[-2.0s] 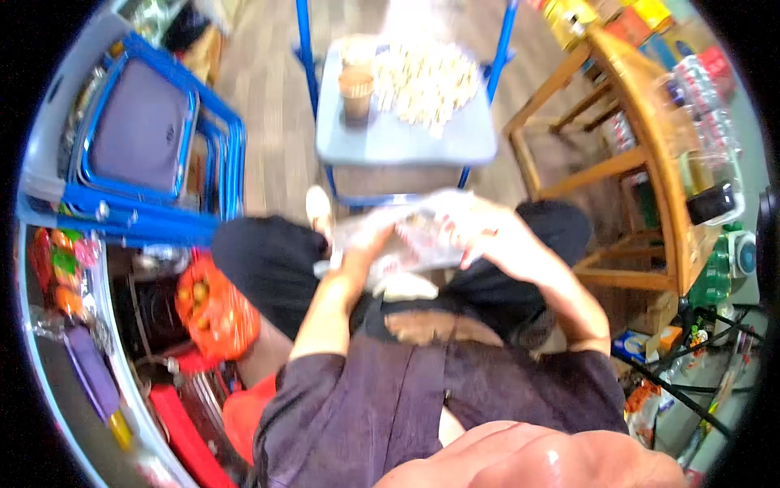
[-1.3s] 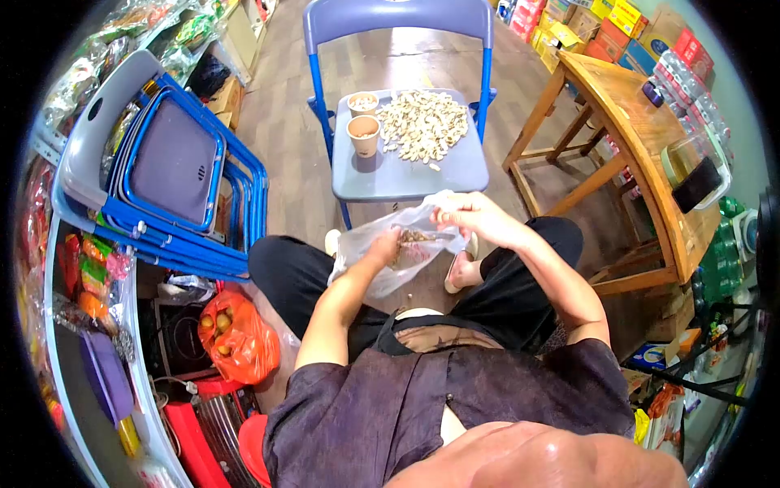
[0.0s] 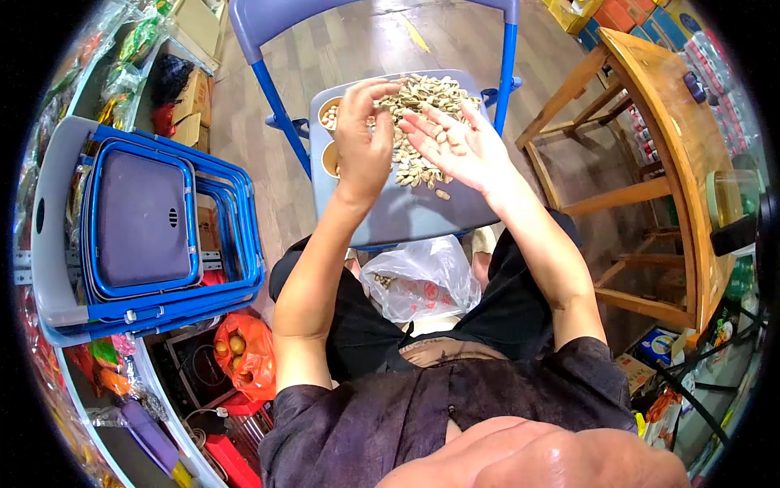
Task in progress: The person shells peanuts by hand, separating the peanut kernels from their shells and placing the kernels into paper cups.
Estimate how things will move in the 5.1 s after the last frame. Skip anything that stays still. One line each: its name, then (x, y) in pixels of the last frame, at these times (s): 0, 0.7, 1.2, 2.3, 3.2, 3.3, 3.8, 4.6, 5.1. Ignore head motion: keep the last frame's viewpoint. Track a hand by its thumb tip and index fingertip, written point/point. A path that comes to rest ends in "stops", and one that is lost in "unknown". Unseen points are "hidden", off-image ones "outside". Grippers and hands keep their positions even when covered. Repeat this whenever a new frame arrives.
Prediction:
handful of unshelled peanuts: (448, 142) (457, 133) (466, 135) hidden hidden hidden hidden hidden hidden
peanut pod: hidden hidden (441, 106) (452, 119) (455, 126) (456, 124) (452, 123) (448, 134) (425, 140)
left hand: (383, 109)/(394, 91) (438, 133)/(446, 113) (442, 109)/(439, 98) (455, 129)/(452, 117) (458, 133)/(451, 133) (458, 132)/(453, 133) (446, 124)/(452, 122) (447, 133)/(451, 132) (407, 137)/(406, 136)
right hand: (461, 104)/(422, 107) (467, 87)/(423, 93) (461, 103)/(440, 116) (461, 111)/(454, 131) (461, 119)/(447, 136) (463, 117)/(450, 135) (465, 117)/(461, 137) (453, 123)/(455, 144) (430, 132)/(432, 150)

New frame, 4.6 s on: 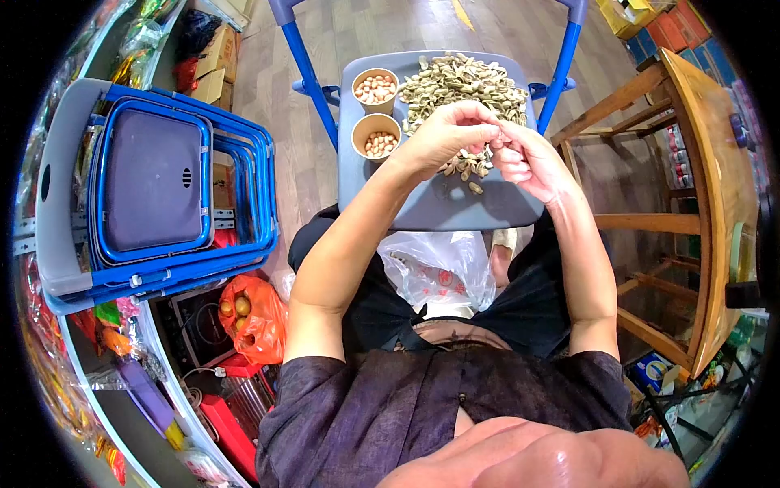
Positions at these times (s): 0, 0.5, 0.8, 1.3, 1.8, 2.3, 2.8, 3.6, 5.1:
handful of unshelled peanuts: hidden hidden hidden (500, 143) (509, 145) (517, 140) (512, 147) (519, 158) (518, 162)
peanut pod: (497, 132) (470, 134) hidden hidden hidden hidden hidden hidden hidden
peanut pod: hidden hidden hidden hidden hidden (496, 112) (513, 134) (498, 125) (500, 134)
left hand: (496, 132)/(500, 131) (451, 128)/(450, 126) (382, 126)/(376, 118) (480, 129)/(491, 118) (498, 136)/(506, 126) (491, 122)/(490, 114) (504, 149)/(512, 138) (500, 134)/(497, 120) (498, 140)/(495, 135)
right hand: (503, 121)/(503, 144) (478, 127)/(477, 146) (464, 144)/(463, 150) (529, 105)/(482, 104) (537, 103)/(492, 97) (537, 105)/(511, 109) (537, 103)/(496, 98) (510, 123)/(500, 139) (513, 122)/(499, 153)

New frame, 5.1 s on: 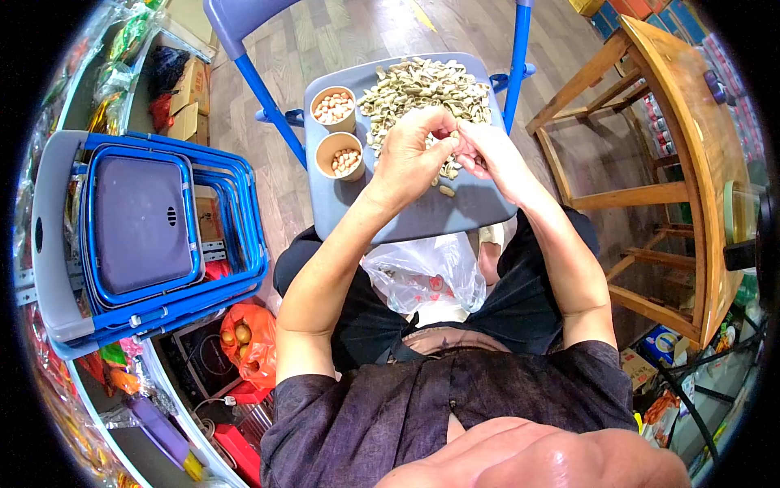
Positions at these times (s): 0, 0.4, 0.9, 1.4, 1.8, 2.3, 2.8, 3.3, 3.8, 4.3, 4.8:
handful of unshelled peanuts: (477, 160) hidden hidden hidden hidden hidden hidden hidden hidden (458, 154) (466, 148)
peanut pod: (455, 134) (457, 140) (459, 139) (454, 128) (448, 123) (444, 145) (438, 144) (426, 144) (431, 149) hidden hidden
left hand: (454, 140)/(450, 136) (458, 148)/(455, 142) (461, 143)/(460, 140) (450, 125)/(455, 120) (442, 124)/(451, 116) (442, 134)/(451, 136) (428, 147)/(426, 140) (424, 147)/(421, 140) (394, 148)/(394, 143) (363, 137)/(356, 137) (442, 151)/(445, 139)
right hand: (464, 120)/(456, 154) (460, 129)/(453, 154) (463, 132)/(466, 157) (470, 126)/(468, 149) (460, 138)/(461, 156) (449, 127)/(454, 155) (435, 134)/(434, 159) (431, 133)/(432, 159) (432, 139)/(442, 163) (464, 104)/(429, 116) (489, 97)/(441, 102)

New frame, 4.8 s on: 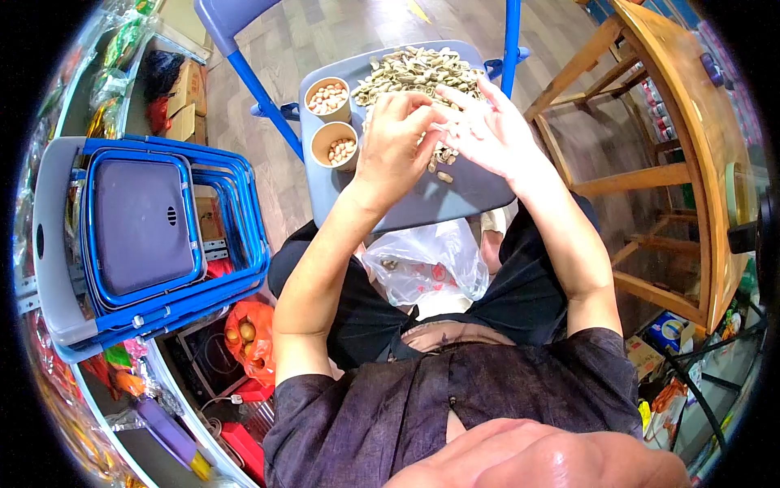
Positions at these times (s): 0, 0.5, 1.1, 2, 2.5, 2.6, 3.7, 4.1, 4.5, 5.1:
peanut pod: hidden hidden hidden hidden (394, 206) (394, 206) (399, 208) (401, 209) (419, 211) (427, 207)
left hand: (436, 133)/(438, 121) (439, 125)/(442, 116) (421, 109)/(428, 108) (451, 128)/(449, 120) (441, 122)/(436, 110) (441, 120)/(439, 112) (409, 178)/(411, 172) (394, 206)/(394, 201) (409, 198)/(402, 192) (401, 184)/(402, 176)
right hand: (482, 79)/(433, 86) (481, 79)/(432, 88) (478, 80)/(436, 88) (461, 88)/(437, 96) (453, 108)/(435, 117) (453, 108)/(434, 116) (460, 153)/(467, 143) (448, 162)/(458, 161) (415, 194)/(430, 210) (414, 195)/(426, 210)

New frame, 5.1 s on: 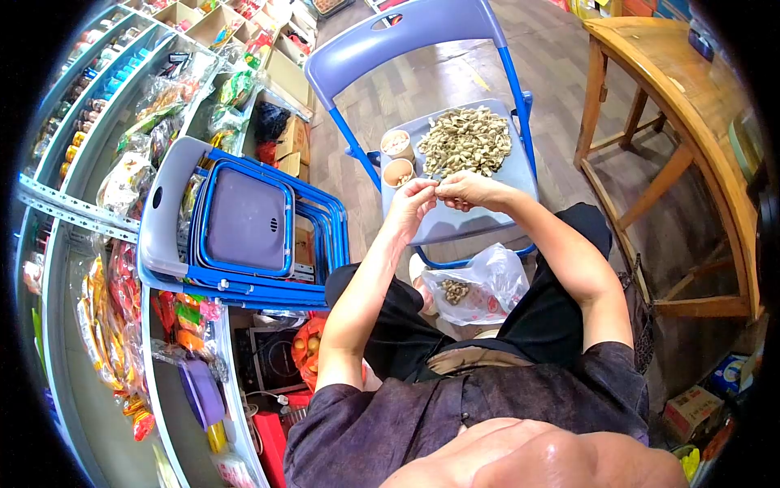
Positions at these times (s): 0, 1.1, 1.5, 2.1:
right hand: (437, 191)/(447, 204) (440, 186)/(447, 200) (443, 184)/(447, 200) (449, 172)/(448, 186)

